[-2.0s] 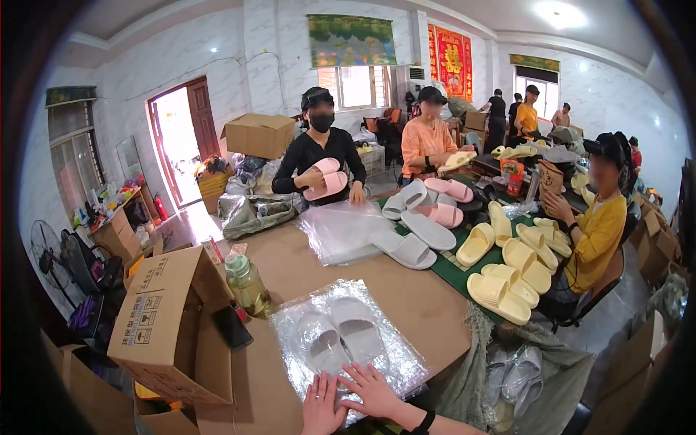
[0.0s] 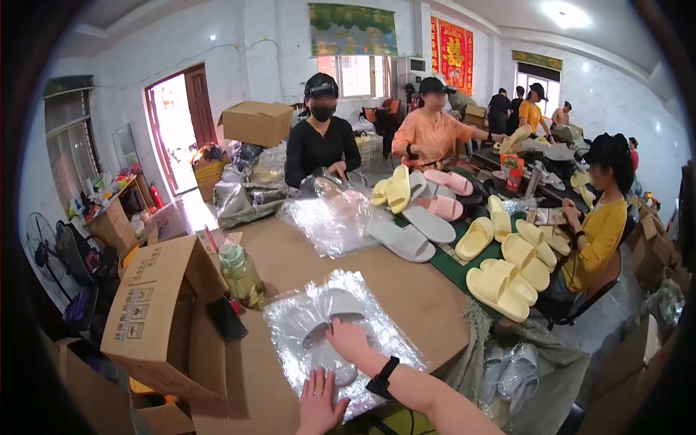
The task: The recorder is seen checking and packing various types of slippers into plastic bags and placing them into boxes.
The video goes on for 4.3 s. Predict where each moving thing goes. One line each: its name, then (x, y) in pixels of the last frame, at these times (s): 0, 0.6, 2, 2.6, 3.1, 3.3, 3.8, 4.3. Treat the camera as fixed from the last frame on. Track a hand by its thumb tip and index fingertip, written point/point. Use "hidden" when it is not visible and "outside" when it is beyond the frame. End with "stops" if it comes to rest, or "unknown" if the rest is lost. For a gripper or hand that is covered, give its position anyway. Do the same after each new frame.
bagged pair of gray slippers: (329, 330) (358, 328) (531, 358) hidden hidden hidden hidden hidden
pair of yellow slippers: (500, 289) (500, 289) (500, 289) (499, 286) (482, 301) (432, 318) (338, 372) (391, 330)
left hand: (348, 400)/(329, 374) (347, 399)/(319, 374) (344, 401)/(316, 376) (344, 400)/(315, 377) (352, 398)/(324, 376) (352, 395)/(324, 373) (352, 397)/(333, 378) (354, 396)/(325, 373)
right hand: (325, 330)/(338, 328) (359, 322)/(366, 323) (483, 371)/(483, 357) (509, 290)/(517, 279) (488, 299)/(492, 293) (448, 309)/(448, 294) (353, 373)/(366, 365) (397, 325)/(410, 329)

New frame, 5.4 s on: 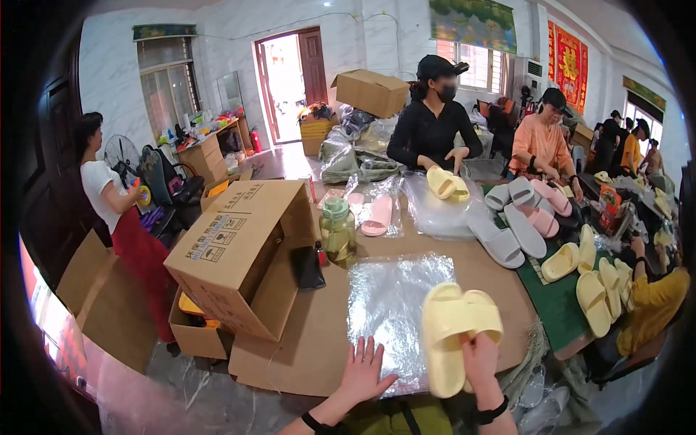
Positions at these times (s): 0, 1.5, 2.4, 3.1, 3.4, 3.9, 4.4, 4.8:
pair of yellow slippers: (459, 333) (509, 374) (441, 401) (445, 399) (445, 395) (439, 369) (415, 327) (409, 319)
clear plastic bag: (397, 321) (411, 323) (415, 318) (412, 317) (424, 318) (422, 327) (415, 330) (411, 329)
left hand: (395, 376)/(379, 347) (399, 373)/(399, 359) (403, 361)/(406, 356) (409, 371)/(414, 363) (409, 380)/(417, 371) (418, 386)/(432, 374) (426, 405)/(438, 396) (386, 383)/(381, 363)
right hand: (461, 343)/(469, 346) (515, 380)/(519, 372) (444, 417)/(453, 405) (439, 413)/(452, 409) (437, 405)/(450, 403) (435, 384)/(443, 384) (414, 328)/(425, 335) (417, 380)/(422, 364)

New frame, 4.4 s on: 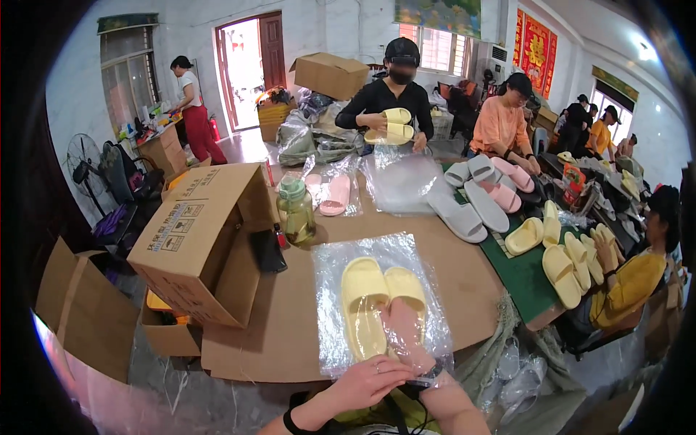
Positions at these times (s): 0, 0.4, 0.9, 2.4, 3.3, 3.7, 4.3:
pair of yellow slippers: (382, 304) (374, 297) stops
left hand: (401, 383)/(413, 373) (357, 363)/(350, 343) (345, 356)/(343, 361) (344, 348)/(330, 318) (362, 353)/(352, 322) stops
right hand: (381, 305)/(392, 312) (389, 358)/(393, 341) (472, 329)/(465, 335) (423, 333)/(432, 314) (397, 347)/(414, 316) (387, 345)/(393, 323) (366, 296)/(384, 294)

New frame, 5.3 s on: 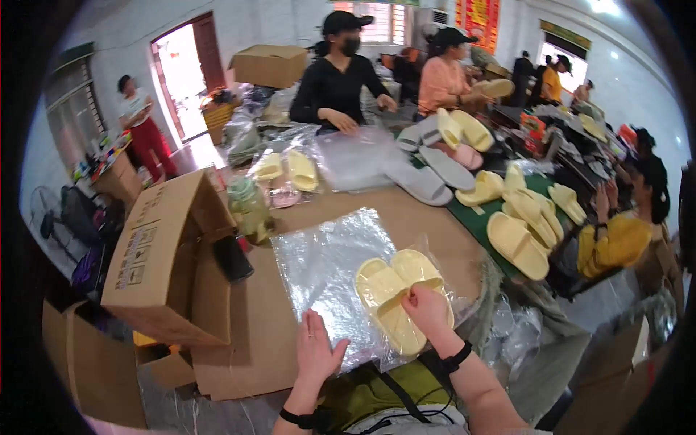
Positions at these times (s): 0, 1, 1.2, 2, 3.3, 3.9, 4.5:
pair of yellow slippers: (402, 298) (501, 321) (502, 309) (510, 305) stops
pair of yellow slippers: (518, 246) (518, 246) (518, 246) (514, 241) (421, 270) (373, 293) (422, 281)
clear plastic bag: (411, 302) (504, 325) (504, 313) (512, 311) stops
left hand: (346, 342)/(312, 314) (331, 348)/(304, 315) (329, 350)/(302, 317) (336, 345)/(308, 318) (344, 342)/(311, 318) stops
right hand: (406, 297)/(414, 300) (498, 314)/(504, 315) (500, 302)/(504, 303) (517, 253)/(531, 238) (426, 271)/(432, 263) (392, 298)/(399, 289) (420, 279)/(431, 282)

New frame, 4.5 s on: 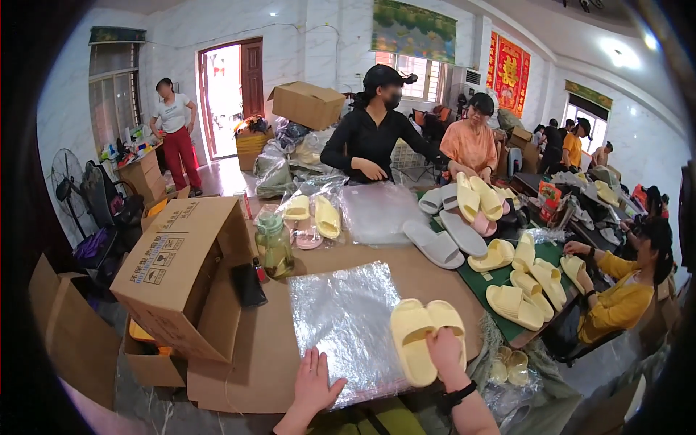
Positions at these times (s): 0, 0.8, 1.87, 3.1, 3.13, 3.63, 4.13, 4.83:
pair of yellow slippers: (427, 337) (446, 339) (474, 373) (365, 349) (365, 345) (354, 334) stops
clear plastic bag: (348, 331) (348, 331) (357, 334) (359, 337) (359, 336) (355, 339) stops
left hand: (346, 381)/(322, 355) (346, 390)/(347, 369) (343, 373)/(344, 368) (368, 392)/(377, 382) (366, 392)/(375, 383) (348, 397)/(341, 374) (327, 400)/(332, 385) (309, 389)/(312, 387)
right hand: (425, 335)/(436, 339) (448, 334)/(456, 339) (482, 376)/(482, 361) (368, 356)/(379, 357) (364, 350)/(376, 352) (383, 395)/(381, 381) (437, 373)/(420, 362) (432, 363)/(430, 364)

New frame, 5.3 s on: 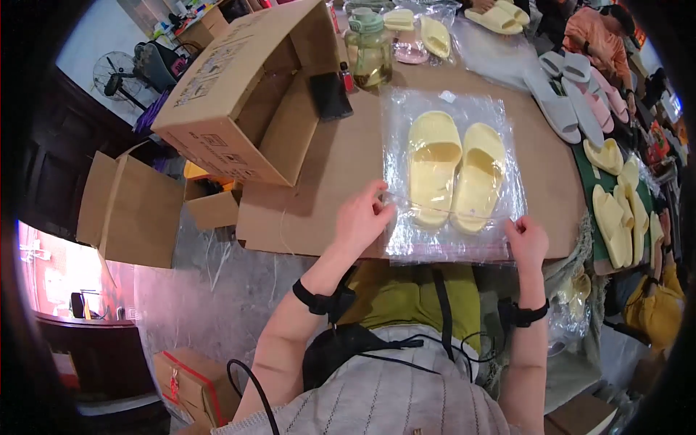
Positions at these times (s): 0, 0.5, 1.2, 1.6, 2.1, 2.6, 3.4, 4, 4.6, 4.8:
clear plastic bag: (454, 177) (454, 180) (454, 180) (454, 180) (454, 180) (454, 180) (462, 172) (476, 164) stops
left hand: (390, 208)/(384, 190) (397, 252)/(408, 241) (116, 207)/(115, 201) (80, 247)/(77, 240) (356, 227)/(372, 209) (374, 239)/(395, 228) (415, 223)/(427, 198) stops
right hand: (510, 223)/(517, 232) (477, 236)/(478, 217) (478, 232)/(480, 217) (472, 243)/(473, 228) (464, 277)/(478, 232) (522, 264)/(516, 243) (508, 211)/(512, 220) (415, 251)/(426, 209) (478, 213)/(505, 182) (420, 241)/(440, 195)

